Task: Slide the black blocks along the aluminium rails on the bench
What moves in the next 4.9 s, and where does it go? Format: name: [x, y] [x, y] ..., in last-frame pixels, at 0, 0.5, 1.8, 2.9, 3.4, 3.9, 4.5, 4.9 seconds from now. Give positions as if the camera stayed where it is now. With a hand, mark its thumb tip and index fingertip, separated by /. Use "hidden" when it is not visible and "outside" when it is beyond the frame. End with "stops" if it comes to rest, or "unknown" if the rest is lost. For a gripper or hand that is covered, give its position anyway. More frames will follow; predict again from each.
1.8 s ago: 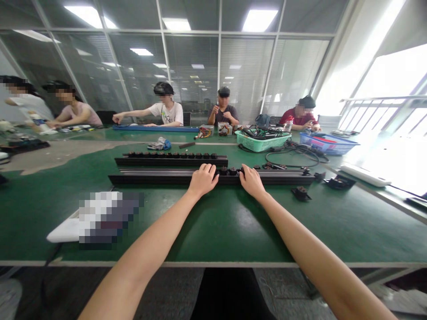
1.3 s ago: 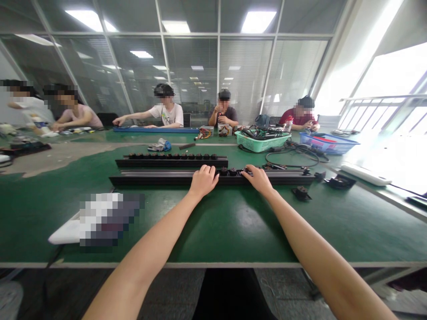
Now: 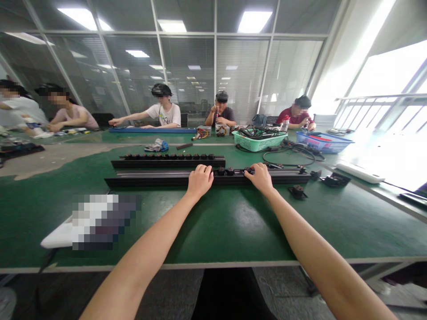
black slider block: [250, 171] [250, 170] [258, 169] [263, 170] [264, 170] [265, 169] [267, 169] [269, 169]
right hand: [246, 171]/[248, 170] [246, 170]/[250, 170] [254, 170]/[257, 169] [259, 169]/[263, 168] [259, 170]/[261, 170] [260, 169]/[264, 170] [262, 169]/[268, 173] [265, 169]/[270, 173]

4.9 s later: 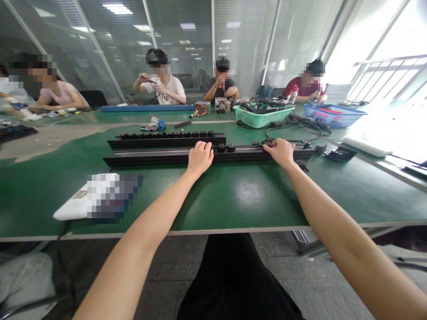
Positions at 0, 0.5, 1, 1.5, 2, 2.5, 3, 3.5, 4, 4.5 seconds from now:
black slider block: [270, 144] [275, 143] [280, 144] [281, 144] [289, 145] [291, 145] [292, 144] [297, 142] stops
right hand: [265, 145]/[271, 148] [269, 145]/[275, 148] [273, 146]/[279, 147] [275, 146]/[283, 146] [283, 144]/[293, 145] [284, 145]/[294, 146] [286, 146]/[294, 148] stops

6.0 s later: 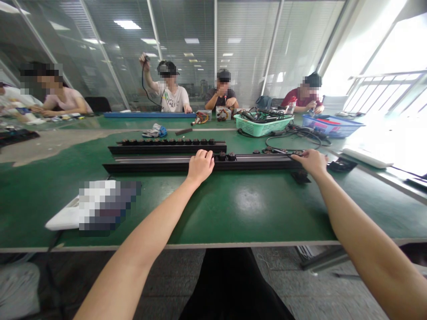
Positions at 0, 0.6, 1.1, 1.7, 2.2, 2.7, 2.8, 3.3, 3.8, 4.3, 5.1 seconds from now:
black slider block: [305, 156] [310, 156] [312, 155] [317, 157] [317, 156] [320, 156] [320, 156] stops
right hand: [293, 155]/[301, 158] [298, 155]/[304, 157] [301, 155]/[307, 156] [305, 156]/[312, 157] [305, 156]/[311, 155] [309, 155]/[315, 154] [309, 156]/[316, 154] [316, 159]/[322, 157] [321, 150]/[324, 150] [236, 154]/[238, 150] [229, 155]/[232, 155]

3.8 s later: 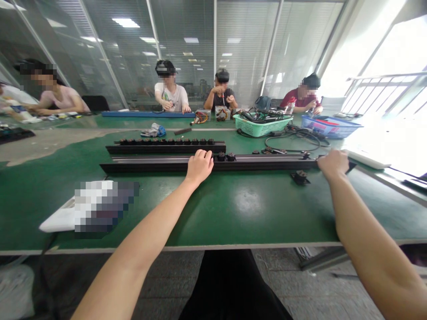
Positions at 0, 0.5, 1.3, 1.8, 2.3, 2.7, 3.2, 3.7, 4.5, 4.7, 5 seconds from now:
left hand: [212, 160]/[212, 155] [212, 160]/[212, 155] [212, 159]/[212, 155] [212, 160]/[212, 155] [212, 160]/[213, 155] [212, 160]/[213, 156] [212, 160]/[212, 156] [212, 160]/[212, 156] [212, 160]/[213, 156] [213, 159]/[213, 155] [218, 162]/[220, 152]
right hand: [321, 151]/[325, 151] [236, 154]/[238, 150] [229, 156]/[233, 156] [229, 156]/[231, 156] [230, 156]/[232, 156] [230, 156]/[232, 156] stops

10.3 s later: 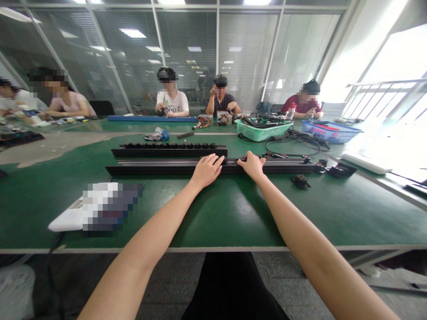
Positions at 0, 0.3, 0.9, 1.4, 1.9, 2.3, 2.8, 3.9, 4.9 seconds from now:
black slider block: [244, 160] [245, 160] [246, 160] [249, 160] [250, 160] [250, 159] [250, 159] [252, 159] [254, 160]
right hand: [240, 160]/[244, 160] [240, 160]/[244, 160] [242, 160]/[246, 160] [245, 161]/[249, 159] [245, 161]/[250, 159] [245, 161]/[250, 159] [246, 161]/[251, 159] [248, 160]/[253, 158] [250, 160]/[255, 158]

